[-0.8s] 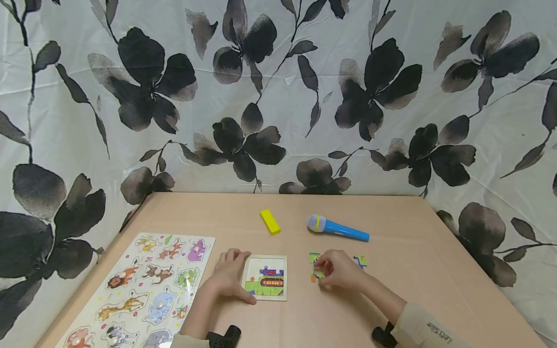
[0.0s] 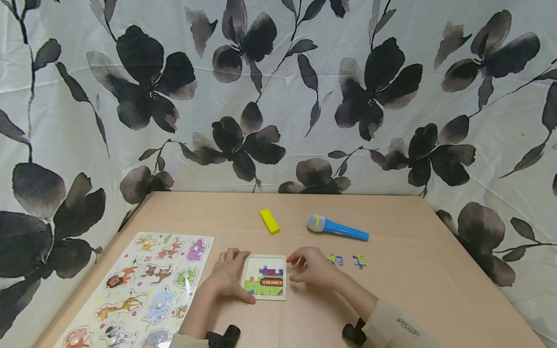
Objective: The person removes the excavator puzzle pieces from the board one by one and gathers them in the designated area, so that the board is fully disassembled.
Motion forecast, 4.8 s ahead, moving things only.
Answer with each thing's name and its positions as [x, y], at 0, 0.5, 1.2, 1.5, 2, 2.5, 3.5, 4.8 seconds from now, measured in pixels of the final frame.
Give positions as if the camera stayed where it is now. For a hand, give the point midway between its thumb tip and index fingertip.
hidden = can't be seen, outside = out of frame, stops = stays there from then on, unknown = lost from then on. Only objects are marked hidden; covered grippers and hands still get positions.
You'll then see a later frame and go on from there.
purple and red puzzle piece: [265, 276] [265, 276] [264, 274] [264, 274] [265, 273] [265, 272] [296, 271] [337, 275]
right hand: [286, 272] [265, 275] [262, 277] [262, 277] [262, 277] [264, 276] [294, 273] [339, 278]

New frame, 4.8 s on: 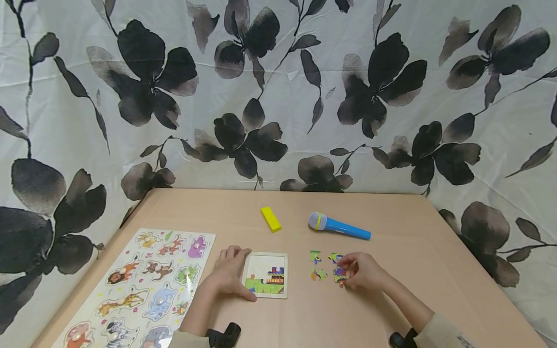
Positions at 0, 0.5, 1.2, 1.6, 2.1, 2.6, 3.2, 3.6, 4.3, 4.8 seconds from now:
purple and dark striped puzzle piece: [277, 273] [277, 273] [277, 273] [277, 273] [277, 273] [276, 272] [276, 272] [276, 270] [298, 265] [325, 267]
right hand: [340, 277] [340, 276] [320, 272] [300, 270] [281, 273] [273, 277] [272, 277] [273, 274] [295, 269] [323, 271]

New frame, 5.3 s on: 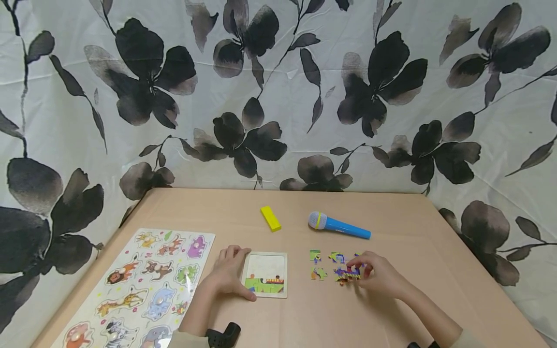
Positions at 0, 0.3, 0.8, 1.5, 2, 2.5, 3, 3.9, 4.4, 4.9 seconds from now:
purple and dark striped puzzle piece: [352, 273] [360, 274] [365, 276] stops
right hand: [350, 277] [360, 279] [365, 281] [355, 275] [325, 271] [292, 273] [263, 280] [252, 286] stops

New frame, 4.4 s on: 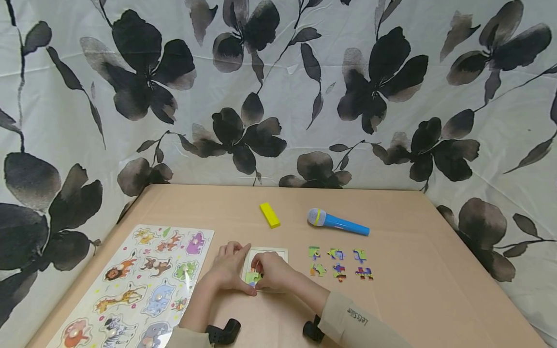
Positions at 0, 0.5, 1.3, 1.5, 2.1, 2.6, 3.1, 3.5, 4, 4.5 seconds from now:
green and blue corner puzzle piece: [252, 278] [253, 278] [279, 282] [290, 287] [315, 293] stops
right hand: [252, 282] [252, 282] [280, 285] [290, 290] [315, 297] [319, 297] [312, 291] [295, 287] [272, 282] [262, 285]

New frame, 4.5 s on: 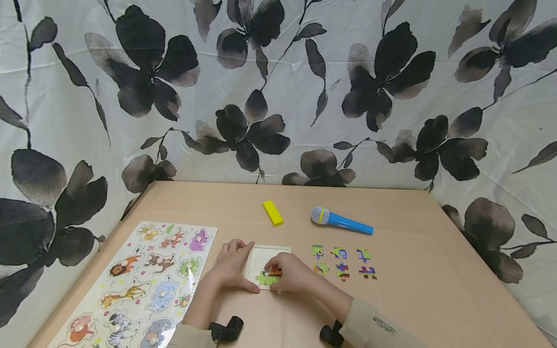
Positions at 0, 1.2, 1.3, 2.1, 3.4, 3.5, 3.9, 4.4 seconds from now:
green puzzle piece with red tab: [265, 279] [265, 278] [265, 278] [273, 277] [334, 290] [338, 291] [345, 294] [345, 295]
right hand: [265, 283] [265, 281] [266, 280] [274, 278] [338, 290] [342, 290] [347, 294] [348, 294]

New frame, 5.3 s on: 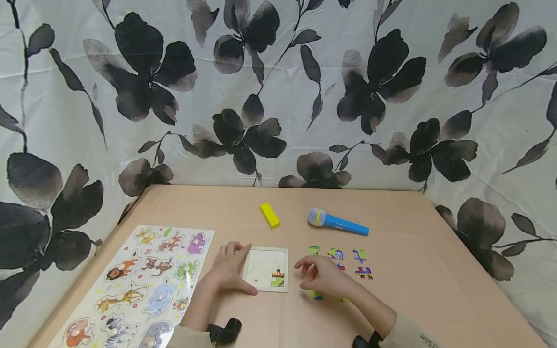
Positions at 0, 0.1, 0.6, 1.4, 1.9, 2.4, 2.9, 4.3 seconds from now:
green and red corner puzzle piece: [278, 278] [278, 278] [277, 279] [277, 280] [277, 279] [286, 275] [316, 276] [368, 294]
right hand: [296, 280] [290, 279] [276, 279] [276, 284] [274, 282] [286, 278] [316, 279] [368, 298]

